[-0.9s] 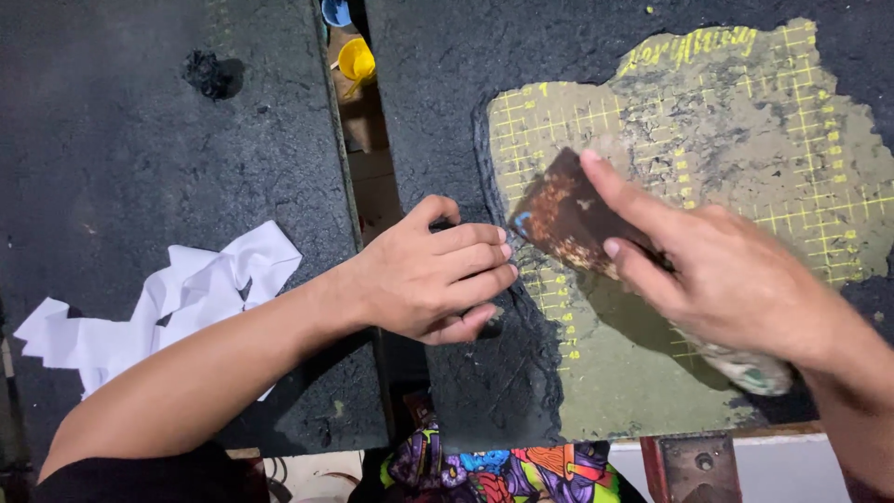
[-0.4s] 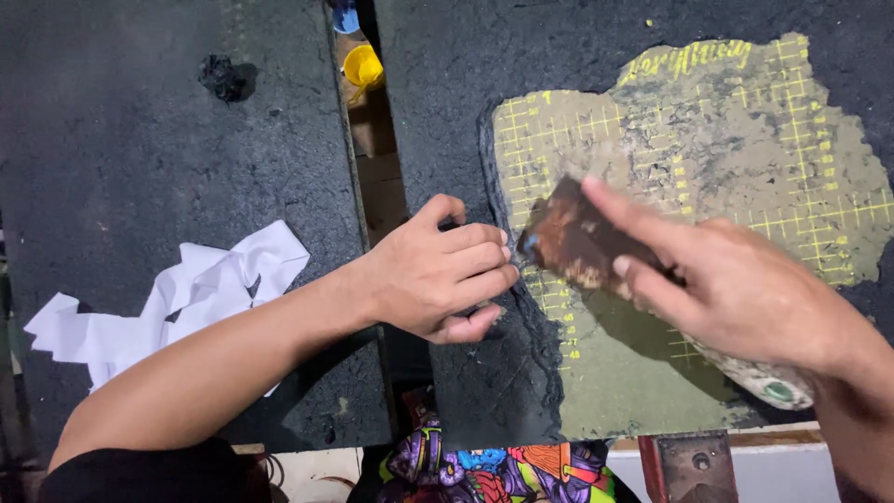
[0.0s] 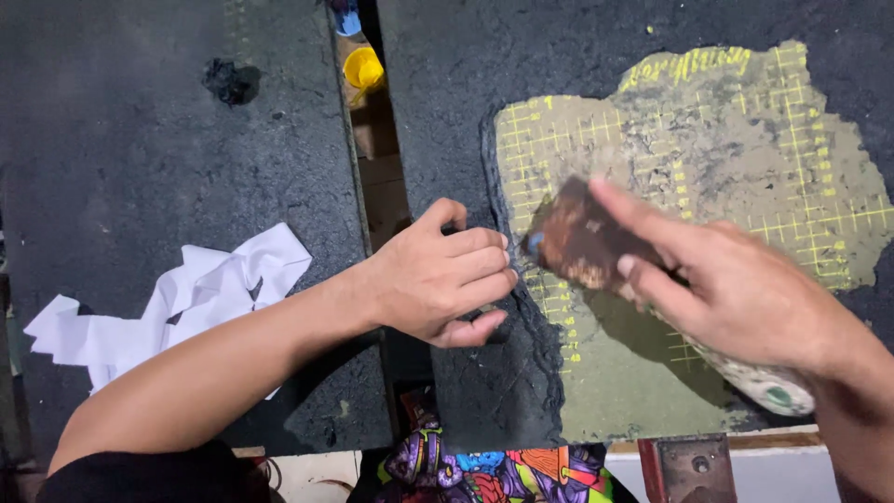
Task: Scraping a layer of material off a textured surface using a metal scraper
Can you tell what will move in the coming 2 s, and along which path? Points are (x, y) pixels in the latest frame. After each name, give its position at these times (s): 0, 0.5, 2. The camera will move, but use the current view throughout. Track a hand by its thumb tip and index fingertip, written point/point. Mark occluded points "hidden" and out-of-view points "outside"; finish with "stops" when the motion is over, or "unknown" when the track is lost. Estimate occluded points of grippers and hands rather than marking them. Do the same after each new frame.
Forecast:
left hand: (505, 309)/(504, 278) (504, 309)/(501, 282) (505, 304)/(485, 288)
right hand: (631, 264)/(590, 174) (627, 256)/(604, 160) (628, 287)/(579, 199)

